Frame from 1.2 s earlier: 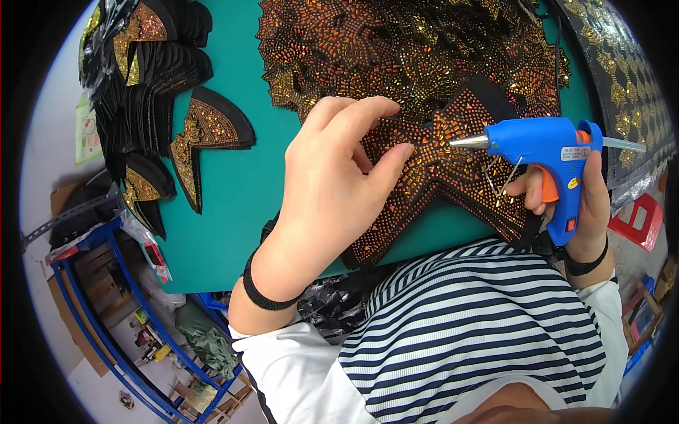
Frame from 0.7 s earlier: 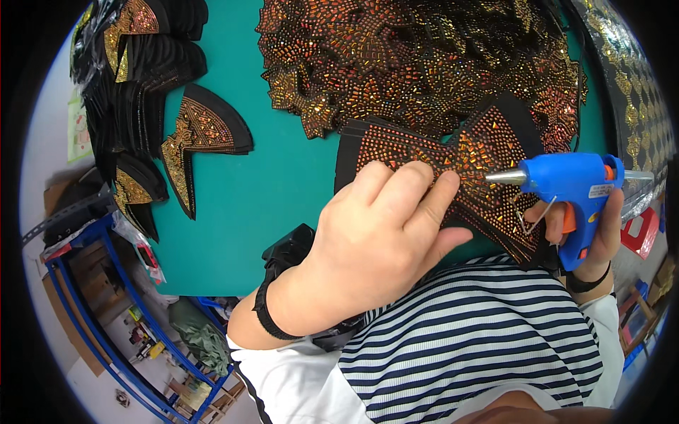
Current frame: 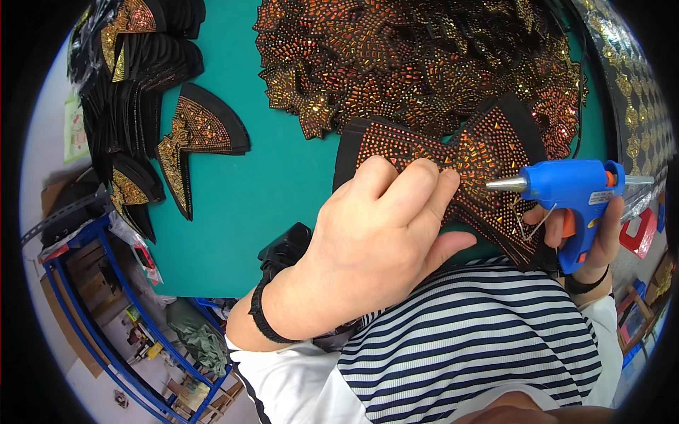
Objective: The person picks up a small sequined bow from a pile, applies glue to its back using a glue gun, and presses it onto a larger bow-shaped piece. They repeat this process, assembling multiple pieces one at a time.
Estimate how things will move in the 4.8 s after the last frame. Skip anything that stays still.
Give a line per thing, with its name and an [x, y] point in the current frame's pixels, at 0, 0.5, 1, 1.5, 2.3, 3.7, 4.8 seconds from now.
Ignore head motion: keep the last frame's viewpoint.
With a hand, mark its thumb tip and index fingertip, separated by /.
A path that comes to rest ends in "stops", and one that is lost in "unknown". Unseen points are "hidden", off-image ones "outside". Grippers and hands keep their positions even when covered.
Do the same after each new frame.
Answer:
blue hot glue gun: [575, 194] [570, 186] [569, 187] [567, 191] [571, 198] [606, 171] [559, 189]
large sequined bow with small bow on top: [448, 180] [448, 180] [448, 180] [448, 180] [448, 180] [206, 141] [178, 135]
left hand: [451, 246]/[454, 176] [413, 227]/[425, 182] [406, 217]/[431, 187] [419, 230]/[436, 182] [445, 252]/[451, 175] [162, 179]/[157, 169] [278, 85]/[276, 74]
right hand: [626, 189]/[552, 161] [628, 196]/[551, 165] [627, 198]/[552, 166] [625, 189]/[549, 162] [622, 194]/[553, 164] [641, 178]/[597, 168] [614, 199]/[544, 175]

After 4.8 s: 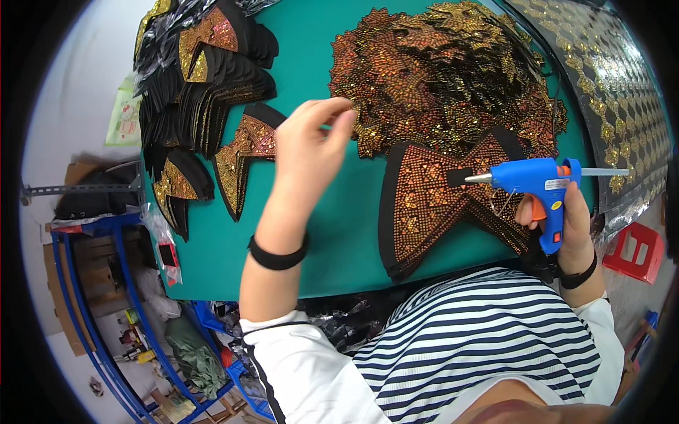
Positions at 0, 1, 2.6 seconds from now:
blue hot glue gun: [536, 185] [547, 180] [526, 167]
small sequined bow: hidden [427, 161] [409, 169]
left hand: [346, 116]/[345, 109] [394, 165]/[389, 160] [379, 172]/[378, 167]
right hand: [578, 180]/[525, 180] [587, 178]/[544, 167] [547, 181]/[530, 169]

